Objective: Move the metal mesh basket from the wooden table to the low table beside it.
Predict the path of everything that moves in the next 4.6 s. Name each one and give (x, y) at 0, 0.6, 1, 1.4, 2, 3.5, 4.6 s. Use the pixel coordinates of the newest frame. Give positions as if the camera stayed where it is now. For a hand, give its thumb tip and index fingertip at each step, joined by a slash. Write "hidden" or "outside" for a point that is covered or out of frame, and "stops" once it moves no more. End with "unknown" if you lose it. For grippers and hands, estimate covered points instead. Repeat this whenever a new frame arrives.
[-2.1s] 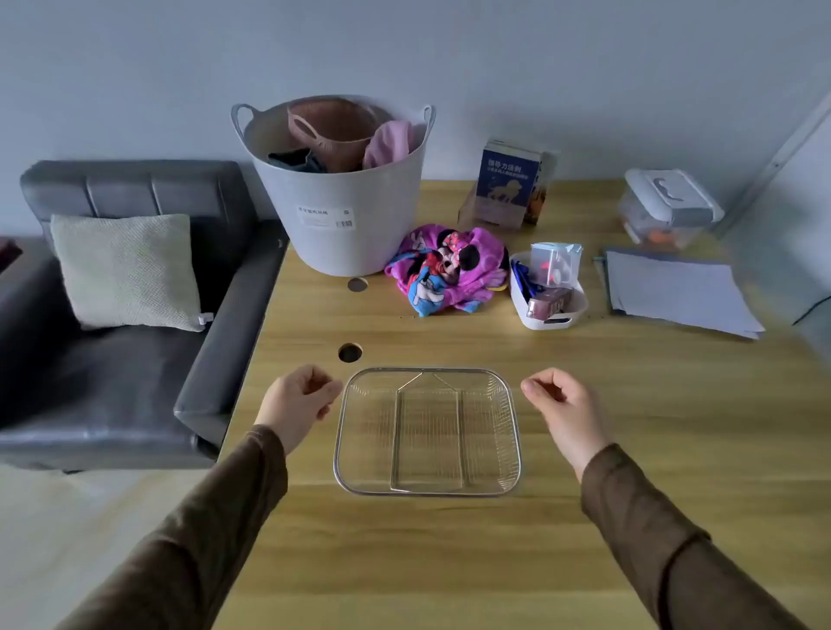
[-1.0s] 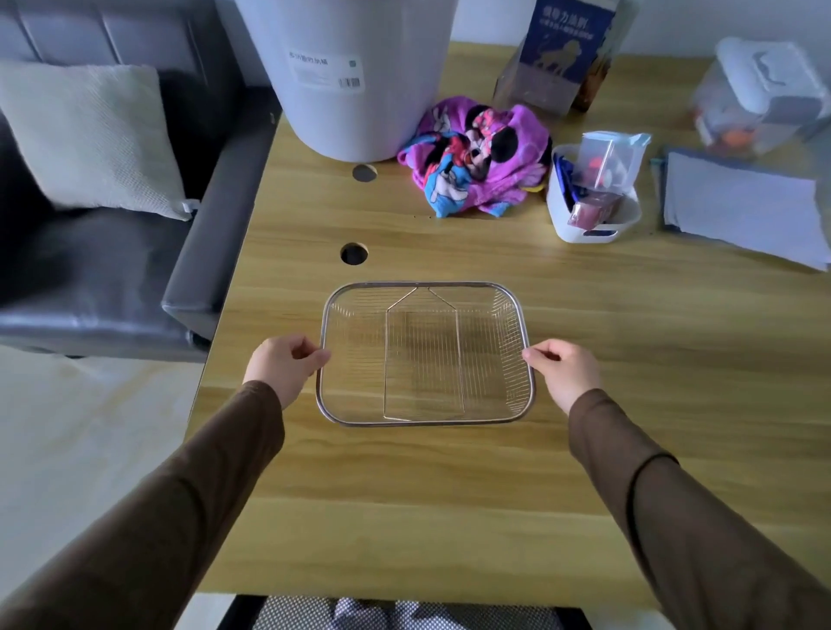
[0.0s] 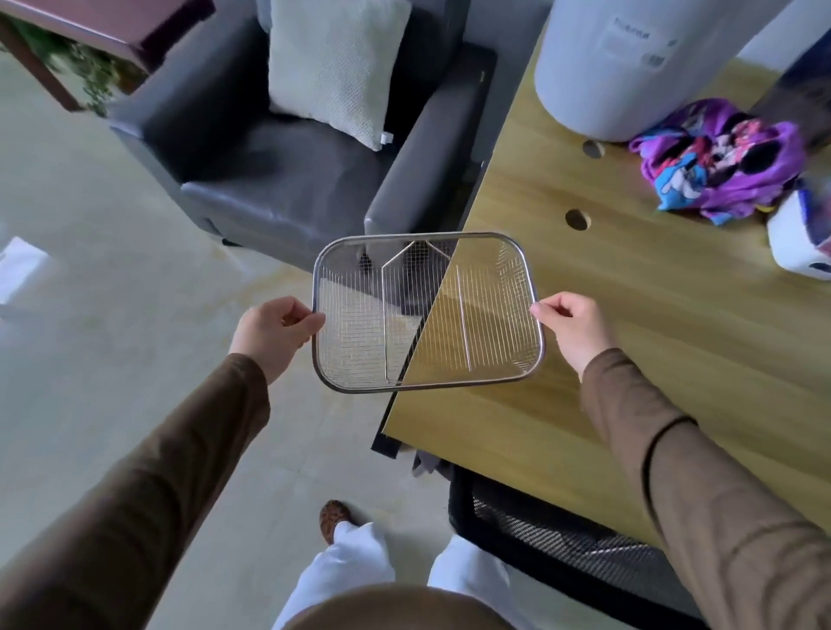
metal mesh basket: (427, 312) (279, 290) (212, 219) (142, 158) (90, 65) outside outside
left hand: (319, 316)/(311, 331) (178, 306)/(171, 319) (115, 240)/(107, 249) (49, 174)/(39, 181) (5, 71)/(2, 75) outside outside
right hand: (531, 307)/(532, 319) (388, 274)/(389, 286) (316, 207)/(321, 217) (246, 152)/(252, 162) (185, 69)/(187, 78) outside outside

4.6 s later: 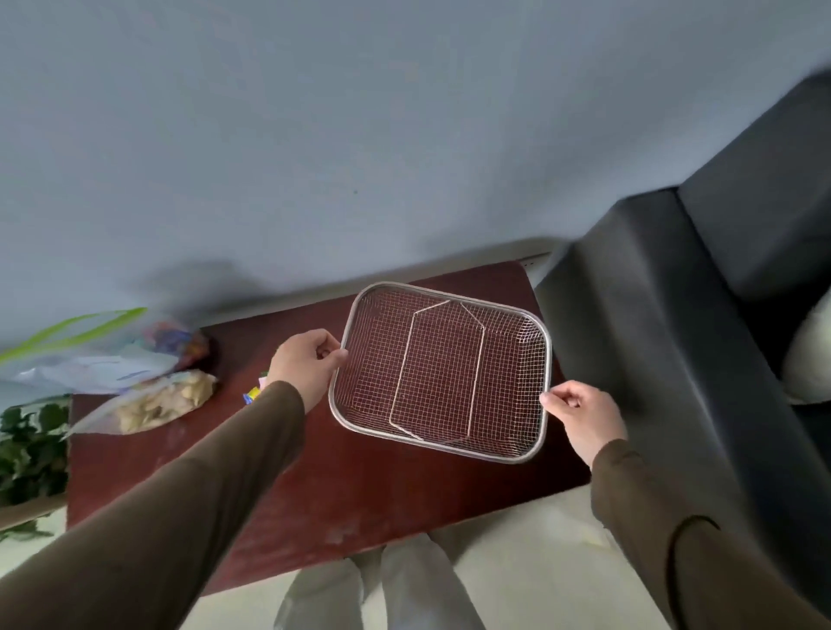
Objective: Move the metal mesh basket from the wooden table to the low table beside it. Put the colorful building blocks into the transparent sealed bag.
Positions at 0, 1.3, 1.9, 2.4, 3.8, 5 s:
metal mesh basket: (440, 372) (439, 350) stops
clear bag with green zipper: (110, 353) (110, 353) (110, 353) (110, 353) (110, 353) (129, 348)
large handful of colorful blocks: (256, 390) (256, 390) (256, 390) (259, 398) (86, 355) (105, 362)
left hand: (344, 352)/(338, 361) (271, 376)/(268, 378) (222, 431)/(220, 434) (229, 437)/(230, 438) (26, 324)/(27, 324) (41, 343)/(39, 356)
right hand: (542, 396)/(544, 407) (402, 368)/(405, 365) (244, 401)/(272, 362) (254, 400)/(271, 392) (73, 318)/(67, 335) (103, 337)/(100, 347)

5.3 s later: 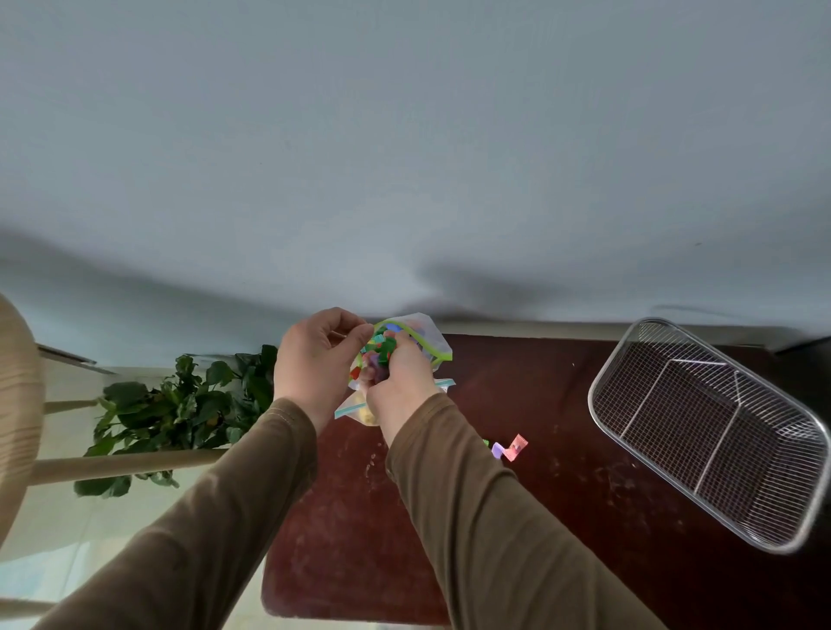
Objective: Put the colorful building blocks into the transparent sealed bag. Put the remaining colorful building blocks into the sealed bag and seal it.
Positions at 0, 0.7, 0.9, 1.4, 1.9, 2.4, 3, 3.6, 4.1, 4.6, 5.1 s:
clear bag with green zipper: (396, 346) (396, 339) (396, 336) (382, 341) (382, 341) (382, 341) (382, 341) (382, 341) (382, 341) (382, 341) (368, 343)
small bunch of green, purple and pink blocks: (508, 448) (508, 448) (508, 448) (508, 448) (508, 448) (499, 463) (503, 468) (504, 469) (483, 414) (401, 298) (382, 311)
left hand: (368, 326)/(369, 338) (367, 325)/(371, 332) (367, 327)/(370, 332) (430, 411)/(430, 414) (464, 455)/(463, 466) (458, 452)/(458, 464) (456, 457)/(457, 468) (453, 455)/(455, 467) (418, 405)/(421, 414) (362, 311)/(354, 312) (352, 304)/(352, 320)
right hand: (385, 334)/(375, 337) (391, 332)/(386, 323) (408, 330)/(394, 322) (505, 397)/(495, 381) (477, 451)/(507, 431) (492, 454)/(493, 451) (494, 458)/(499, 457) (496, 464)/(495, 467) (458, 409)/(456, 414) (381, 305)/(381, 309) (365, 319)/(369, 313)

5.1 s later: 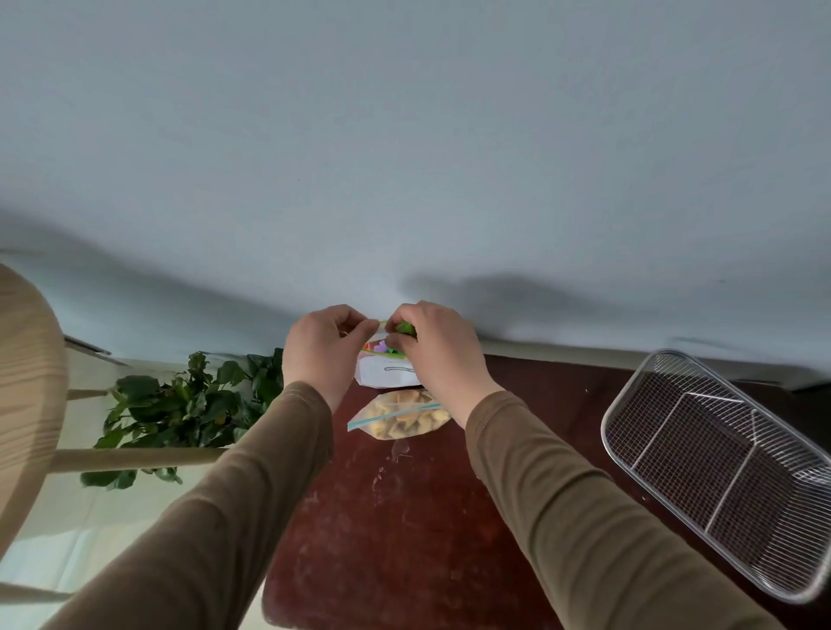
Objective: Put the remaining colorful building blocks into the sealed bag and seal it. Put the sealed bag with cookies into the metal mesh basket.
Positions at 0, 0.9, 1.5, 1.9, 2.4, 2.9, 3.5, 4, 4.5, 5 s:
clear bag with green zipper: (384, 357) (374, 358) (368, 362) (389, 357) (397, 353) (404, 350) (558, 333) (761, 410) (774, 433) (762, 439)
left hand: (372, 319)/(371, 335) (350, 354)/(347, 339) (337, 348)/(336, 358) (335, 347)/(335, 355) (332, 346)/(331, 353) (339, 334)/(340, 336) (494, 283)/(501, 283) (721, 342)/(727, 344) (742, 366)/(743, 364) (701, 359)/(695, 350)
right hand: (385, 335)/(388, 328) (362, 345)/(367, 330) (341, 337)/(342, 345) (417, 323)/(417, 324) (467, 313)/(467, 310) (474, 316)/(473, 312) (673, 321)/(670, 318) outside outside outside

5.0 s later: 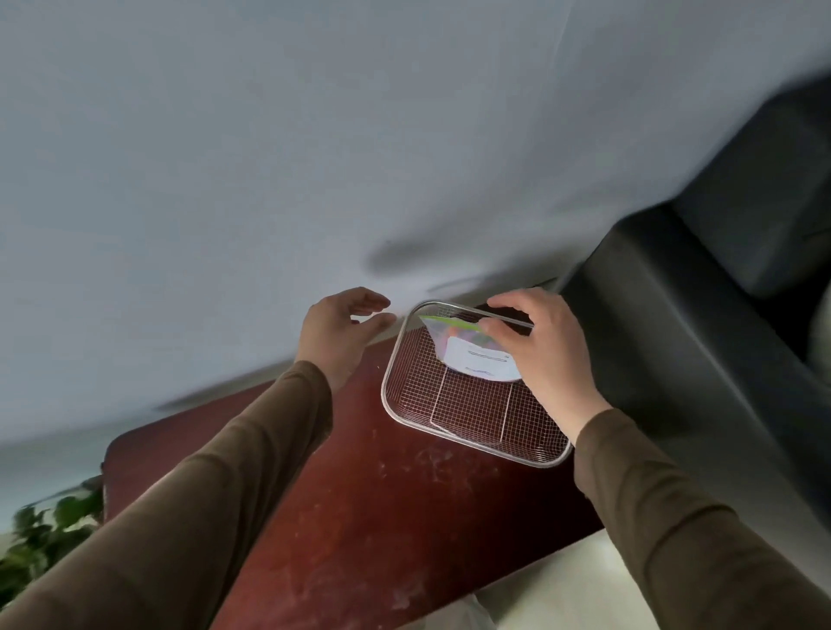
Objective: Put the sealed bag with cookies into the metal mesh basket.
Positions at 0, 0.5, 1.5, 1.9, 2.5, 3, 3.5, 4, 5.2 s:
metal mesh basket: (478, 384) (478, 384) (478, 384) (478, 384) (478, 384) (478, 384) (479, 382) (428, 387) (336, 404)
small sealed bag of cookies: (220, 471) (220, 471) (223, 463) (316, 413) (466, 404) stops
left hand: (389, 315)/(387, 308) (204, 408)/(204, 401) (160, 474)/(161, 476) (265, 413)/(265, 413) (446, 384)/(448, 386) (411, 363)/(414, 360) (390, 359)/(390, 362) (334, 392)/(336, 395) (242, 444)/(244, 446)
right hand: (485, 321)/(491, 306) (272, 395)/(282, 374) (221, 436)/(214, 438) (337, 397)/(329, 392) (513, 398)/(504, 393) (557, 398)/(556, 393) (572, 407)/(569, 414) (524, 389)/(523, 397) (424, 371)/(425, 374)

